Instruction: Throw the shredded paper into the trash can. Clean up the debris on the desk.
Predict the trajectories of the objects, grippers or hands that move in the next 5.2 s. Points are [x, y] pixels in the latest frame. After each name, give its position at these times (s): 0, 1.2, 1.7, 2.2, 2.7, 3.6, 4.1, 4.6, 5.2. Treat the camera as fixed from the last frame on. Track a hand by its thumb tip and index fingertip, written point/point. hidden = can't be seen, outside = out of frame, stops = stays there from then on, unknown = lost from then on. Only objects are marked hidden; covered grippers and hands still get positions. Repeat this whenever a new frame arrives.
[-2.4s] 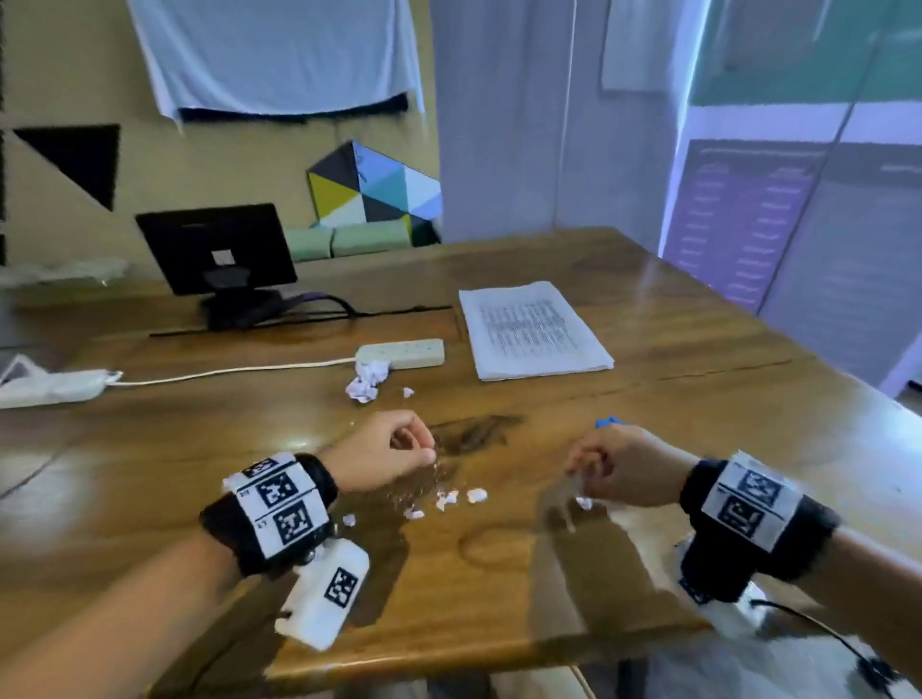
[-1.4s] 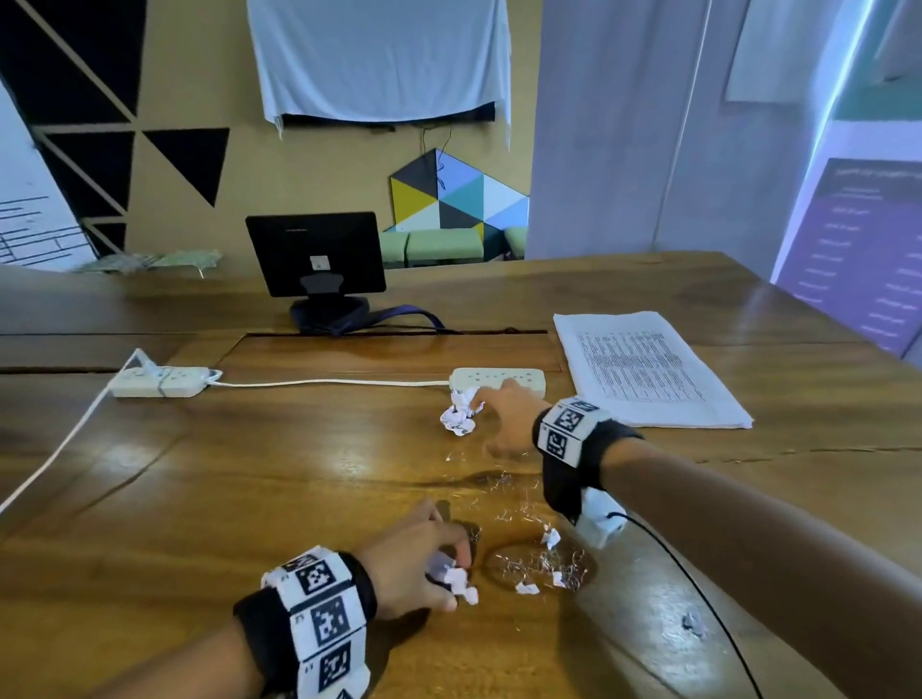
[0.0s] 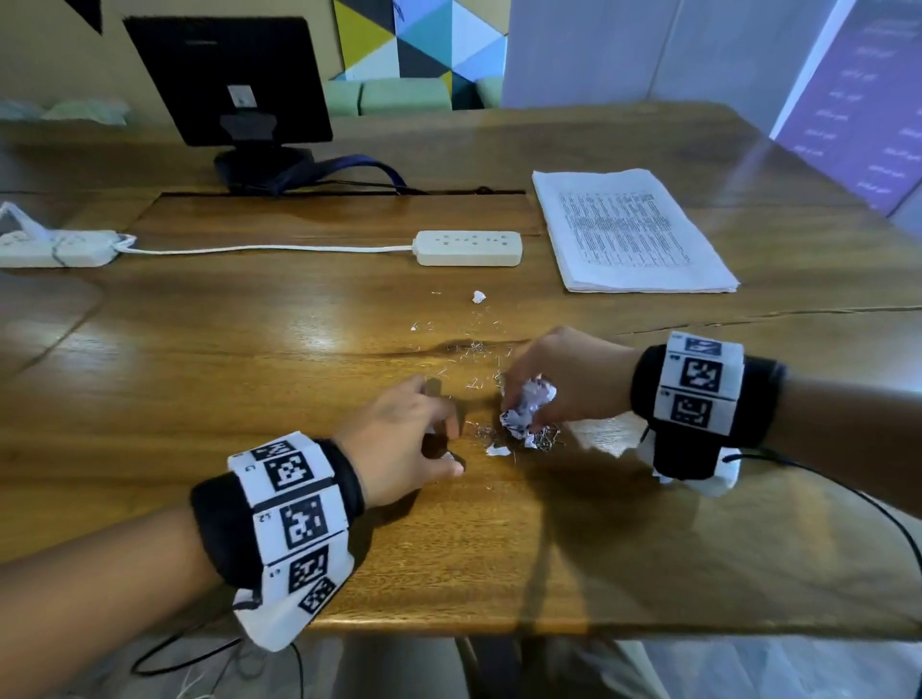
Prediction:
crumpled white paper wad: [529, 408] outside outside outside outside hidden hidden hidden hidden
bunch of white paper scraps: hidden [760, 453] outside outside outside hidden hidden hidden hidden
left hand: [472, 464]/[465, 432] [780, 494]/[821, 508] outside outside outside outside [762, 529]/[777, 508] [448, 439]/[415, 359] [439, 342]/[430, 301]
right hand: [523, 420]/[499, 408] [885, 488]/outside outside outside outside outside [837, 554]/[798, 539] [593, 532]/[603, 424] [505, 314]/[487, 314]

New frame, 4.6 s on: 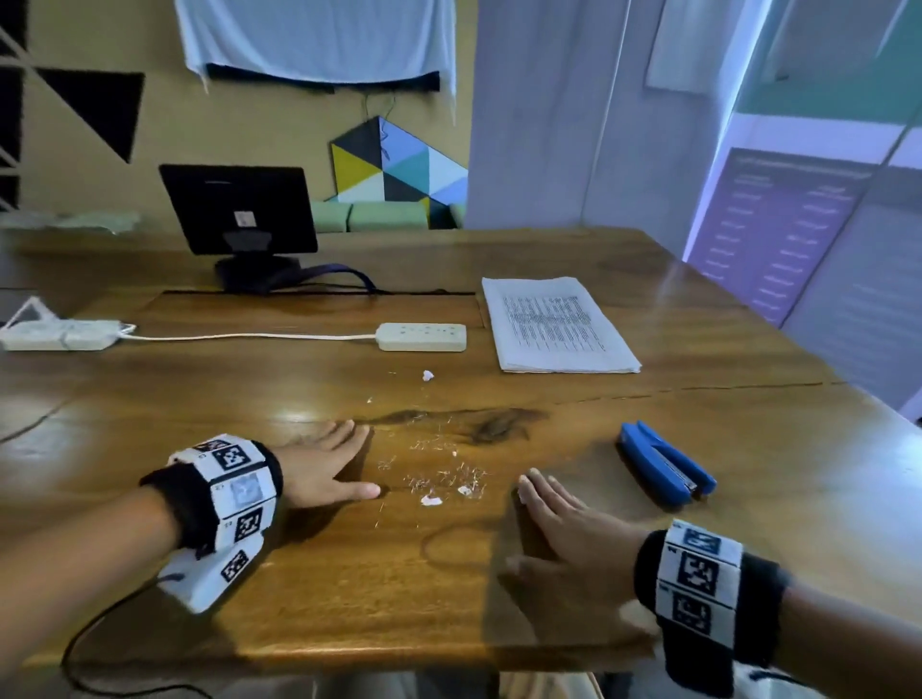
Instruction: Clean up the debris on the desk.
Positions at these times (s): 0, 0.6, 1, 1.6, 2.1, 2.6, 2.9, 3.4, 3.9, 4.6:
pile of loose staples and tiny debris: [444, 477] [444, 477] [444, 477] [449, 487] [447, 475] [426, 478] [429, 487] [455, 482] [468, 486] [458, 483]
small white paper scrap: [428, 375] [428, 375] [437, 396] [452, 434] [467, 473] [451, 475] [456, 473] [471, 456] [504, 457] hidden
small crumpled paper scrap: [465, 490] [465, 490] [465, 490] [465, 490] [455, 491] [447, 494] hidden hidden hidden hidden
left hand: [386, 489]/[366, 425] [387, 410]/[384, 378] [391, 382]/[385, 359] [435, 466]/[432, 426] [443, 507]/[426, 454] [412, 499]/[417, 443] [410, 500]/[419, 451] [436, 480]/[447, 454] [466, 480]/[465, 474] [468, 467]/[474, 466]
right hand: [500, 562]/[520, 477] [441, 387]/[429, 388] [431, 391]/[414, 368] [446, 475]/[426, 447] [460, 497]/[453, 450] [433, 481]/[420, 471] [448, 481]/[429, 483] [472, 469]/[469, 462] [505, 466]/[502, 461] [582, 476]/[579, 473]

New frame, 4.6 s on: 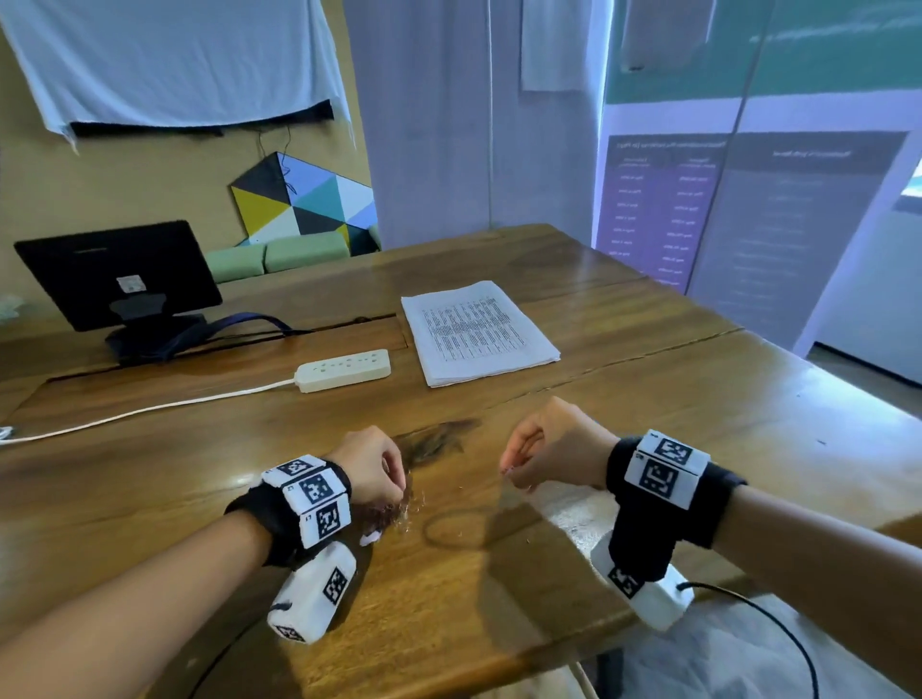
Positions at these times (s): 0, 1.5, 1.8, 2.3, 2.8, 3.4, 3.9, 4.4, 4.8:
left hand: [405, 495]/[408, 493] outside outside outside outside [872, 630]/[888, 622] [494, 512]/[477, 457] [444, 577]/[394, 511] [394, 515]/[354, 465]
right hand: [510, 478]/[505, 476] outside outside outside outside [898, 614]/[893, 607] [637, 584]/[631, 506] [485, 607]/[486, 501] [428, 514]/[455, 505]

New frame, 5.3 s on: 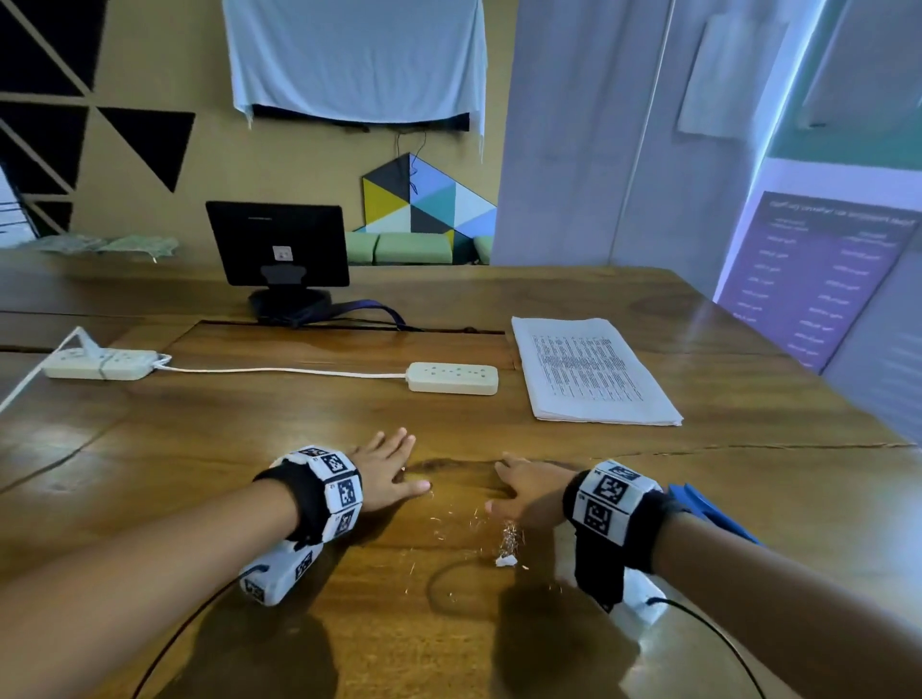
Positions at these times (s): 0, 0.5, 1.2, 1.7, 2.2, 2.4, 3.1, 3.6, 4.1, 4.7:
pile of loose staples and tiny debris: [506, 539] [504, 544] [480, 539] [480, 539] [473, 540] [479, 538] [483, 553] [492, 550] [504, 544] [520, 547]
flat white paper scrap: [506, 561] [506, 561] [506, 561] [506, 561] [497, 567] [493, 560] [503, 561] [521, 545] [550, 524] [568, 527]
left hand: [435, 480]/[410, 435] [488, 570]/[476, 490] [446, 551]/[401, 475] [457, 591]/[425, 491] [497, 645]/[449, 537] [507, 571]/[478, 534] [467, 569]/[470, 518] [482, 567]/[481, 531] [500, 547]/[495, 495] [516, 536]/[521, 536]
right hand: [481, 504]/[495, 462] [514, 535]/[484, 507] [499, 608]/[520, 504] [518, 598]/[530, 498] [476, 642]/[495, 526] [494, 567]/[481, 496] [491, 559]/[481, 554] [500, 543]/[490, 535] [526, 518]/[523, 510] [545, 518]/[543, 509]

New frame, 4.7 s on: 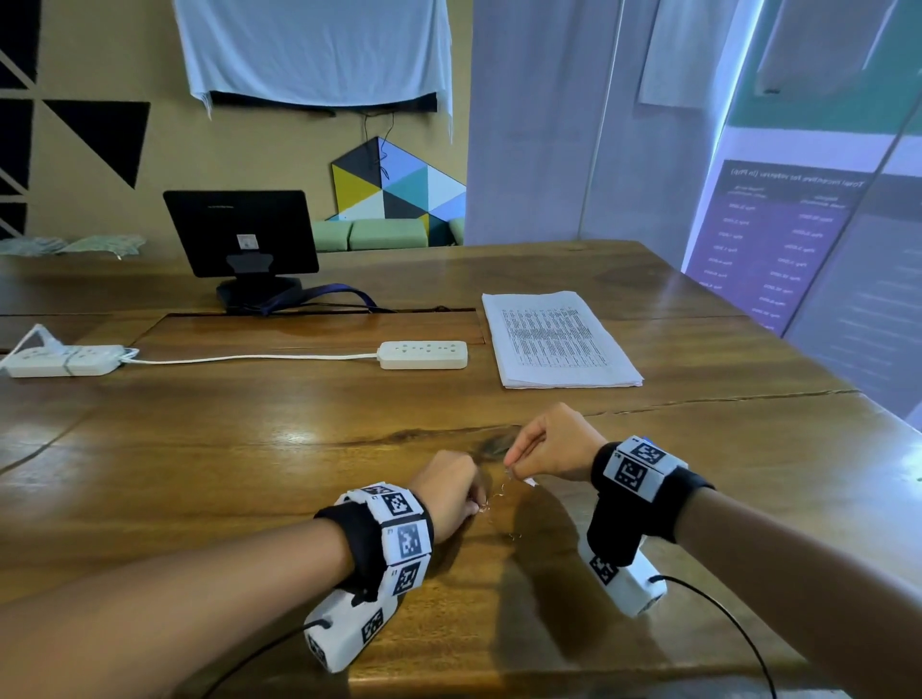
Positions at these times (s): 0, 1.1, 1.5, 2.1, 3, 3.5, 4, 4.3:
pile of loose staples and tiny debris: [487, 504] [494, 500] [589, 496] outside hidden hidden hidden hidden
left hand: [482, 494]/[488, 495] [483, 504]/[491, 500] [586, 499]/[597, 491] outside outside outside outside outside
right hand: [508, 475]/[505, 467] [564, 495]/[566, 493] [657, 515]/[661, 509] outside outside outside outside outside

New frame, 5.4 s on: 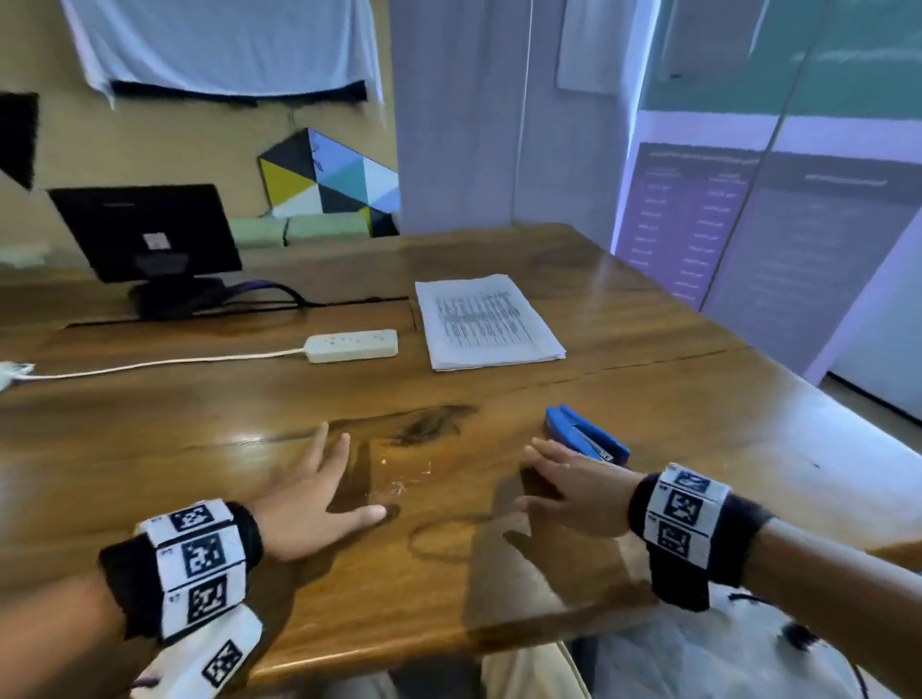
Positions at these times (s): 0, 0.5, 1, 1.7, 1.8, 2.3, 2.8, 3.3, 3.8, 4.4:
left hand: [384, 508]/[347, 433] [392, 546]/[347, 478] [362, 476]/[364, 437] [346, 485]/[357, 482] [335, 526]/[344, 527] [359, 488]/[362, 477] [367, 485]/[369, 467] [352, 492]/[372, 436] [343, 489]/[361, 415] [360, 501]/[377, 444]
right hand: [514, 501]/[521, 448] [412, 533]/[441, 444] [451, 484]/[449, 498] [435, 485]/[433, 494] [463, 487]/[458, 500] [422, 472]/[413, 488] [425, 470]/[400, 478] [418, 457]/[402, 470] [421, 480]/[371, 464] [395, 498]/[384, 502]

